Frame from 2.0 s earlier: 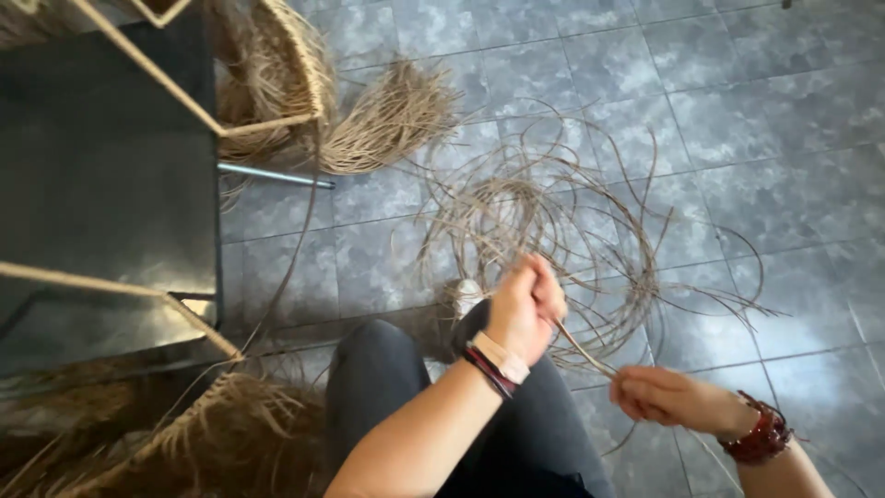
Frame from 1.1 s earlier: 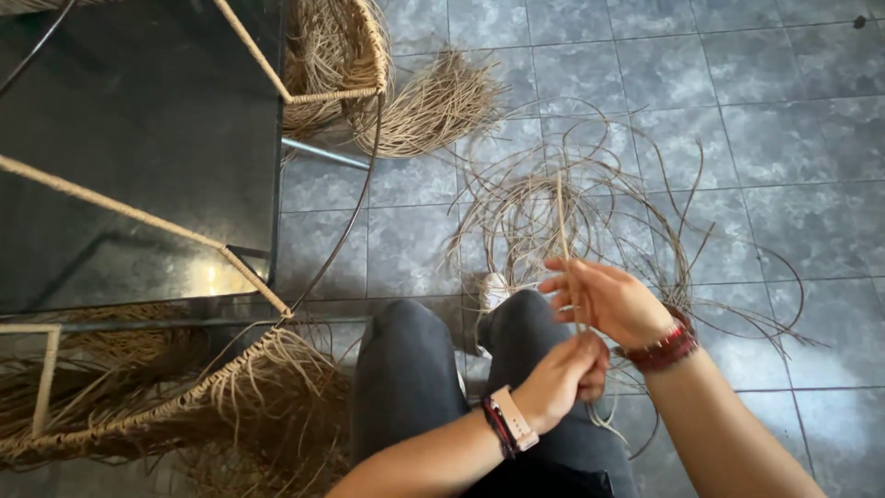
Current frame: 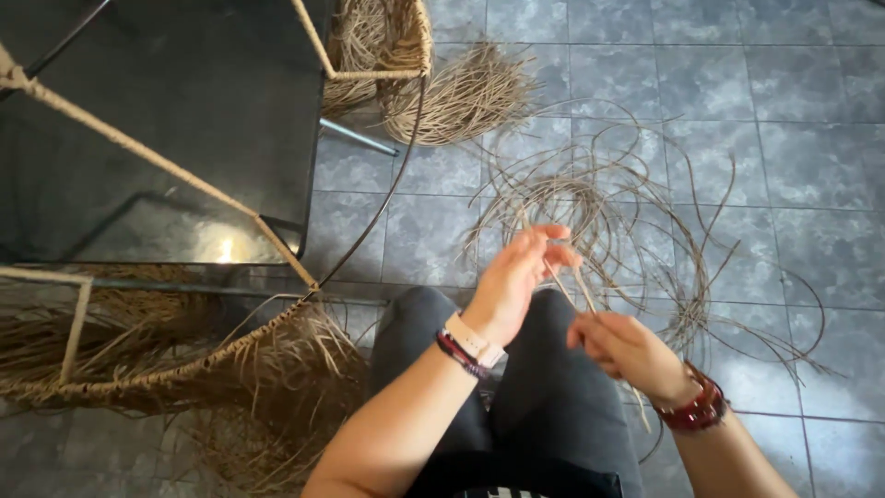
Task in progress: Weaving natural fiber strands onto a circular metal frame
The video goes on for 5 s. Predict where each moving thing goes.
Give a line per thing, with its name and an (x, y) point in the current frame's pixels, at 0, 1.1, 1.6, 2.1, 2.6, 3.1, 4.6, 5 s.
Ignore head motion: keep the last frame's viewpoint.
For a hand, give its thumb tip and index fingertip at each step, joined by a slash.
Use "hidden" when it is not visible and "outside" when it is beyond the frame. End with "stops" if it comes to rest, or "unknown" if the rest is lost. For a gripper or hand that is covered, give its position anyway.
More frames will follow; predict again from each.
long tan fiber strand: (584, 302) (527, 348) (451, 381) (424, 375) (413, 373) (410, 367) (341, 299) (348, 307)
left hand: (544, 247)/(566, 238) (482, 366)/(475, 367) (451, 411)/(431, 393) (392, 409)/(387, 407) (380, 403)/(368, 411) (384, 398)/(370, 406) (371, 306)/(351, 299) (385, 320)/(396, 321)
right hand: (583, 315)/(571, 343) (576, 344)/(571, 358) (471, 386)/(477, 390) (460, 366)/(478, 366) (454, 360)/(477, 364) (447, 358)/(463, 361) (314, 277)/(320, 280) (355, 328)/(344, 308)

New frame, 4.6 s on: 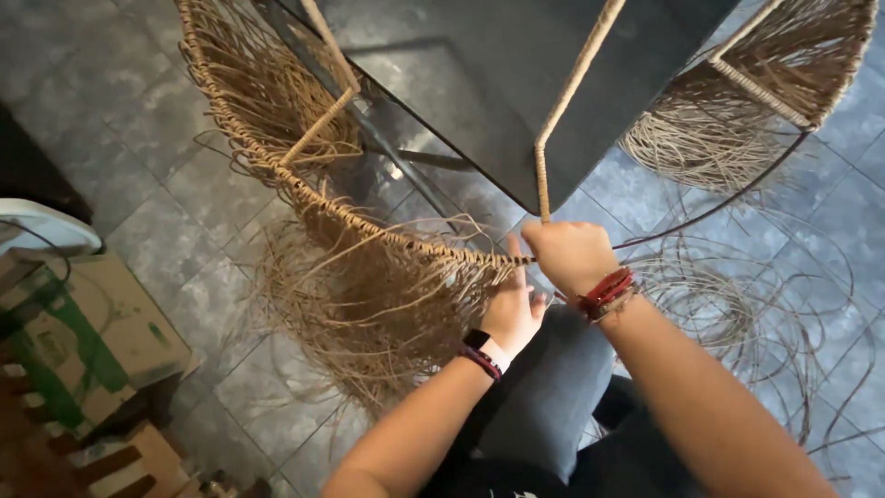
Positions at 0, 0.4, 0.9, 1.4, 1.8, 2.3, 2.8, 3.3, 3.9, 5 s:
long tan fiber strand: (531, 274) (536, 287) (564, 287) (551, 300) (542, 332) (548, 343) (545, 353) (497, 309) (486, 311) (526, 286)
left hand: (544, 296)/(526, 274) (555, 323)/(559, 329) (565, 264)/(555, 271) (566, 351)/(559, 337) (557, 343)/(546, 346) (560, 395)/(556, 417) (551, 328)/(556, 333) (547, 366)/(535, 386) (520, 382)/(503, 393) (537, 291)/(532, 284)
right hand: (536, 243)/(538, 249) (541, 319)/(543, 293) (572, 304)/(572, 298) (555, 311)/(550, 317) (544, 314)/(548, 311) (549, 297)/(548, 299) (543, 294)/(540, 302) (546, 300)/(542, 306) (536, 300)/(532, 305) (544, 300)/(533, 303)

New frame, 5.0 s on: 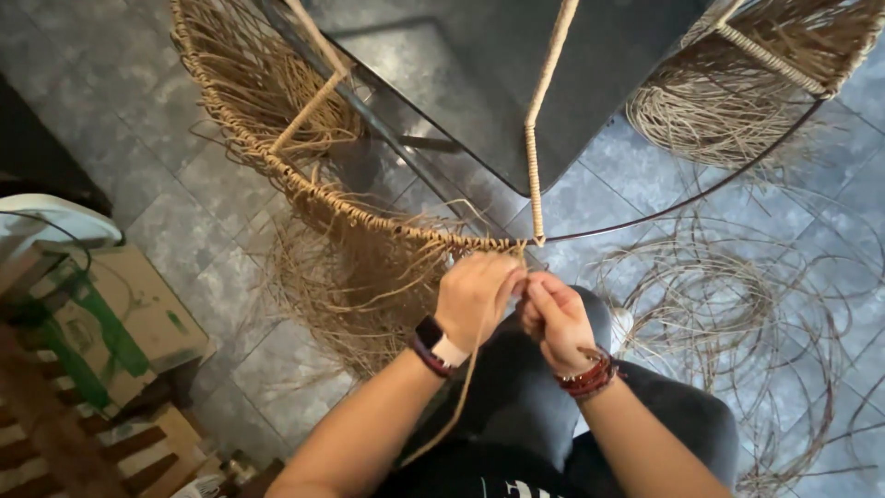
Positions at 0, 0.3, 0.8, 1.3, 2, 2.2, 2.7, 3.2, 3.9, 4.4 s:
long tan fiber strand: (514, 271) (526, 254) (529, 265) (524, 269) (513, 359) (545, 364) (509, 350) hidden hidden hidden
left hand: (523, 275)/(519, 269) (512, 199)/(506, 201) (474, 160)/(481, 198) (471, 153)/(486, 189) (566, 308)/(552, 312) (573, 295)/(560, 294) (519, 287)/(534, 275) (626, 362)/(640, 367) (725, 324)/(730, 330) (690, 320)/(691, 329)
right hand: (534, 285)/(523, 288) (542, 293)/(536, 287) (539, 295)/(536, 331) (530, 319)/(532, 349) (542, 251)/(532, 233) (528, 250)/(524, 238) (519, 256)/(510, 228) (668, 350)/(675, 322) (677, 379)/(678, 373) (683, 341)/(677, 340)

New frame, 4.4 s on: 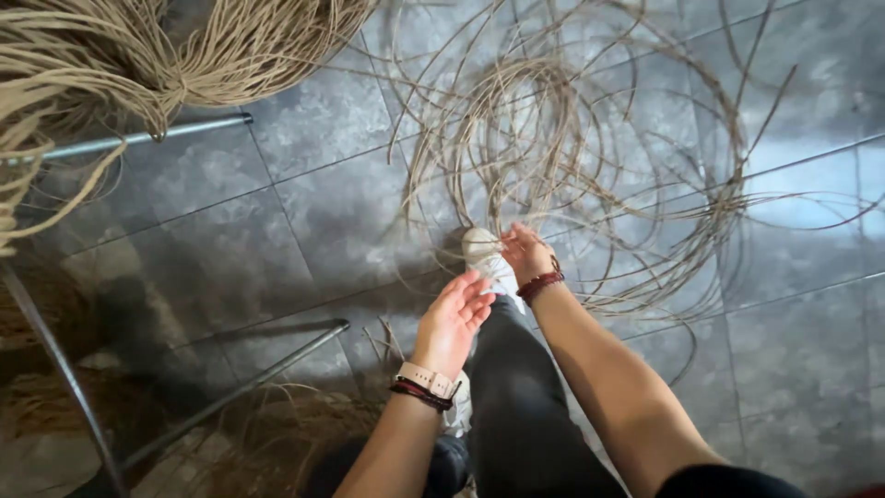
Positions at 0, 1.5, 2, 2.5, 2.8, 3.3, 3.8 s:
long tan fiber strand: (514, 221) outside outside outside outside outside outside
left hand: (464, 283)/(480, 275) outside outside outside outside outside outside
right hand: (517, 228)/(515, 227) outside outside outside outside outside outside

